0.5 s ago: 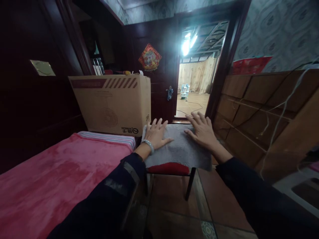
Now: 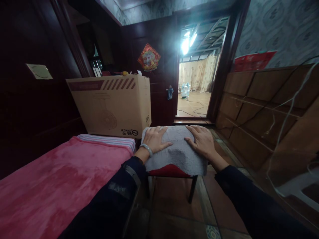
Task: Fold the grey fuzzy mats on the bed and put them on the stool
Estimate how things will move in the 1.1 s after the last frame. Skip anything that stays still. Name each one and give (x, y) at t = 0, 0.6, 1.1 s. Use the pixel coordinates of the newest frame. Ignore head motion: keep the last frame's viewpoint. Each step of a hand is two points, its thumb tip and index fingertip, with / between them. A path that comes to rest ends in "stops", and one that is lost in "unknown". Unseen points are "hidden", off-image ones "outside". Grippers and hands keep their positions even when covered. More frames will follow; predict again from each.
left hand: (172, 143)/(167, 127) (175, 149)/(173, 127) (155, 154)/(154, 131)
right hand: (185, 137)/(186, 126) (178, 152)/(176, 128) (188, 153)/(187, 130)

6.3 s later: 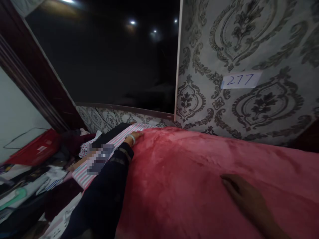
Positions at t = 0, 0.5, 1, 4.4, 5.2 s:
pink fleece blanket: (224, 186) (215, 180) (218, 180) hidden (229, 180)
left hand: (144, 130)/(142, 132) (149, 142)/(149, 141) (150, 130)/(148, 127) unknown

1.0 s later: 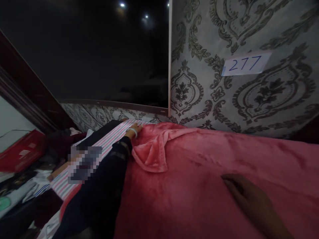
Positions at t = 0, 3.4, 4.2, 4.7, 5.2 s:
pink fleece blanket: (219, 186) hidden (232, 184) (258, 205) (258, 205)

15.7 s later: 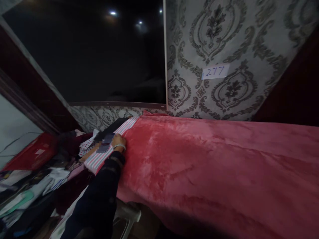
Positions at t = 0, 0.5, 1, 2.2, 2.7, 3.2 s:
pink fleece blanket: (219, 169) (219, 164) (219, 164) (281, 160) (283, 155) (278, 163)
left hand: (124, 137)/(121, 136) (141, 132)/(140, 130) (185, 159)/(184, 148) unknown

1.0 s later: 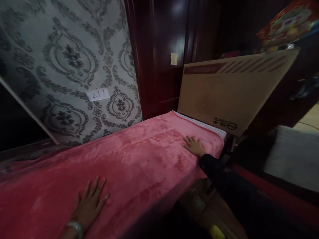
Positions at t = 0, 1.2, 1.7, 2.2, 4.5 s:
pink fleece blanket: (120, 173) (143, 150) (145, 145) (141, 153) (142, 166)
right hand: (183, 145)/(183, 138) (199, 127)/(199, 126) (198, 125)/(199, 126) (202, 127)/(207, 131) (213, 132)/(214, 128)

